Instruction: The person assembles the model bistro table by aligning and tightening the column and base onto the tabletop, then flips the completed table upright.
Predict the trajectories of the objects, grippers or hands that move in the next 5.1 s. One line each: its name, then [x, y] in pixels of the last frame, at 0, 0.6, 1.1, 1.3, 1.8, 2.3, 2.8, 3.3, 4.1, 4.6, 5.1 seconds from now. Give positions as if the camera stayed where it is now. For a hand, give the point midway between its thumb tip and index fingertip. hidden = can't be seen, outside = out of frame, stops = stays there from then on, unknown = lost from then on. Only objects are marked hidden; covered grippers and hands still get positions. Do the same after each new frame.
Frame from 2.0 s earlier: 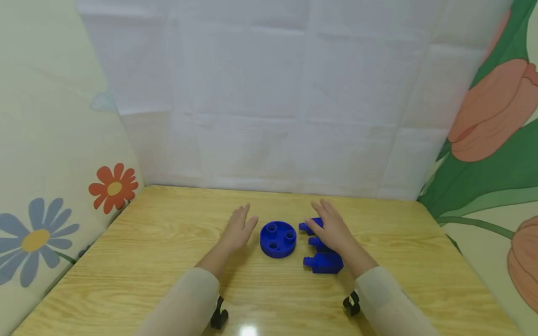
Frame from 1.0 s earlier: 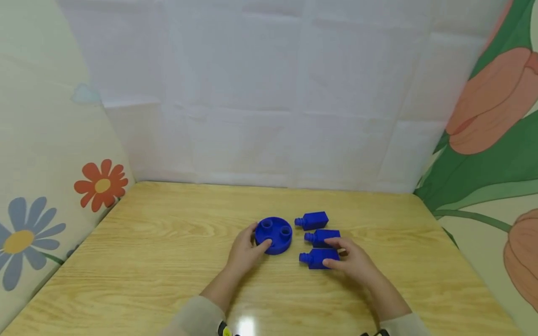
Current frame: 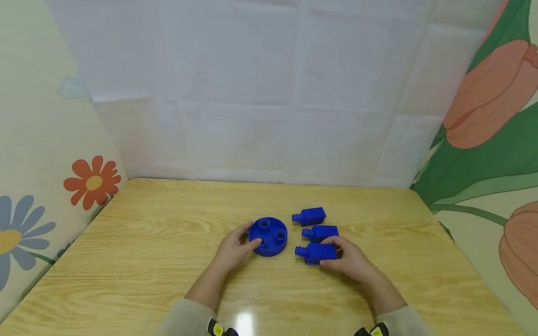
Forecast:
blue square leg with threaded tip: [318, 253] [305, 233] [294, 221] [289, 221] [283, 225] [282, 226] [282, 225] [284, 225] [287, 226] stops
right hand: [303, 252] [290, 225] [273, 212] [268, 213] [262, 217] [260, 218] [264, 213] [265, 211] [271, 214] [276, 218] [280, 223]

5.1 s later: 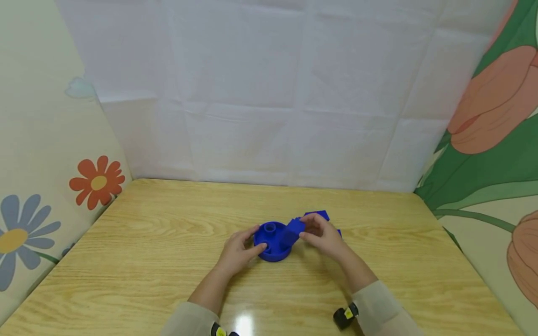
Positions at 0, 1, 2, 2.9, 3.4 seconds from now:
right hand: [283, 226] [275, 229] [268, 222] [270, 217] [273, 219]

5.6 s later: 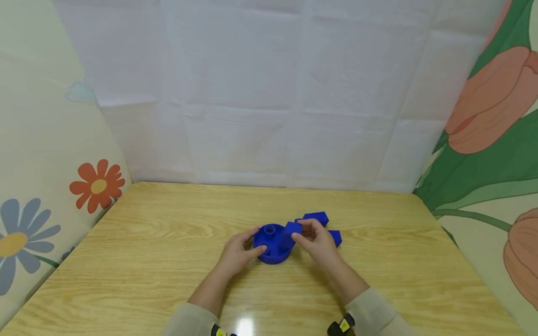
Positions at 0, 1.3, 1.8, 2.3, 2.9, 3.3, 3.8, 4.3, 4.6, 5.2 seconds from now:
blue square leg with threaded tip: [290, 234] [278, 242] [267, 244] [276, 241] [263, 239] stops
blue square leg with threaded tip: [334, 238] [334, 238] [325, 239] [326, 239] [327, 233] [324, 230] [316, 231] [298, 230] [290, 234] [285, 237]
left hand: [246, 236] [238, 225] [260, 232] [268, 235] [251, 231] [243, 230] [242, 231] [239, 226] stops
right hand: [278, 227] [273, 238] [311, 225] [312, 234] [312, 230] [307, 222] [295, 221] [277, 220] [270, 223] [264, 229]

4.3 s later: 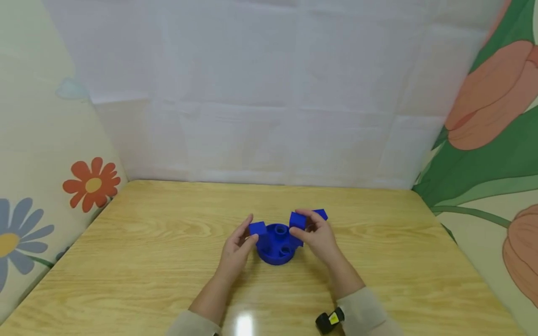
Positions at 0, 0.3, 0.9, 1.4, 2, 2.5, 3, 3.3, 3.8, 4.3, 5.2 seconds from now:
blue square leg with threaded tip: [298, 228] [289, 232] [284, 236] [284, 235] [285, 234] [286, 234] [288, 234] [290, 234] [291, 235] [293, 236] [296, 236]
right hand: [276, 218] [268, 221] [263, 227] [265, 227] [266, 224] [273, 222] [276, 225] [277, 225] [275, 226] [278, 228] [288, 230]

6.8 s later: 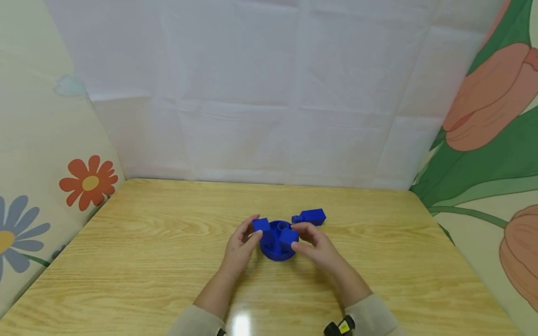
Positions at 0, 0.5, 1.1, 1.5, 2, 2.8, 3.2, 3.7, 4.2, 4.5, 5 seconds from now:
blue square leg with threaded tip: [288, 240] [285, 236] [286, 234] [287, 232] [288, 232] [295, 231] [295, 235] [294, 237] stops
right hand: [274, 234] [268, 229] [269, 224] [268, 224] [273, 222] [278, 224] [284, 227] [279, 232] [276, 232] [276, 232] [272, 231]

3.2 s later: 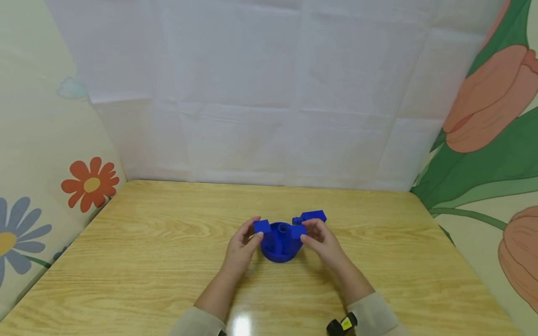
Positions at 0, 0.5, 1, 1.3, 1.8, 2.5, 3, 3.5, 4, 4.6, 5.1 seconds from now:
blue square leg with threaded tip: [264, 231] [264, 232] [264, 232] [264, 232] [263, 229] [262, 225] [262, 224] [262, 222] [263, 221] [265, 220] [273, 217]
blue square leg with threaded tip: [296, 236] [295, 239] [295, 239] [295, 239] [291, 240] [281, 242] [282, 242] [282, 241] [281, 242] [279, 242] [273, 240]
left hand: [244, 224] [245, 224] [244, 224] [244, 224] [240, 220] [236, 214] [246, 227] [270, 237] [268, 239] [270, 238] [260, 233]
right hand: [285, 229] [280, 234] [277, 233] [276, 234] [273, 233] [274, 231] [301, 215] [297, 214] [298, 220] [301, 218] [297, 214]

